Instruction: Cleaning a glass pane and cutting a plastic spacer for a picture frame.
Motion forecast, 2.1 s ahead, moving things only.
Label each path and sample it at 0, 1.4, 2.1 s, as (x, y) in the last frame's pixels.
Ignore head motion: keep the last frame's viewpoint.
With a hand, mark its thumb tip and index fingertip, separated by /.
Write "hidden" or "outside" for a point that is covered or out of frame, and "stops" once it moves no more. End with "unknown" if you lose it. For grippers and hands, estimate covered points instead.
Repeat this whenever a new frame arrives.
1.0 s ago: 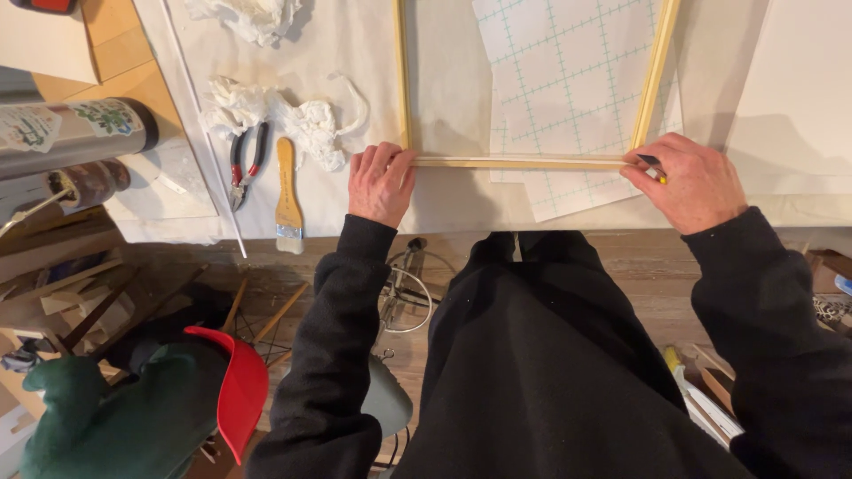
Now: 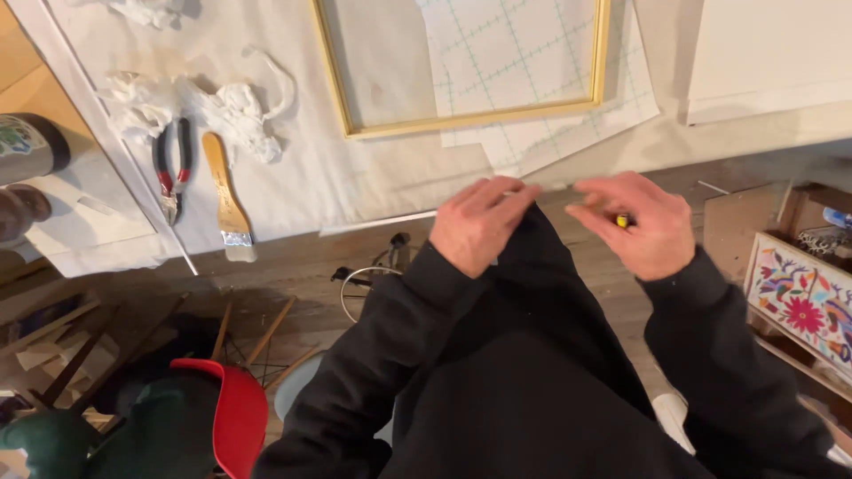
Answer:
short white plastic spacer strip: (437, 213) (434, 184) (441, 179)
yellow and black utility knife: (622, 220) (546, 201) hidden
left hand: (522, 208)/(537, 188) (503, 175)/(528, 151) (504, 173)/(533, 148)
right hand: (575, 209)/(583, 184) (539, 216)/(547, 169) (546, 209)/(546, 159)

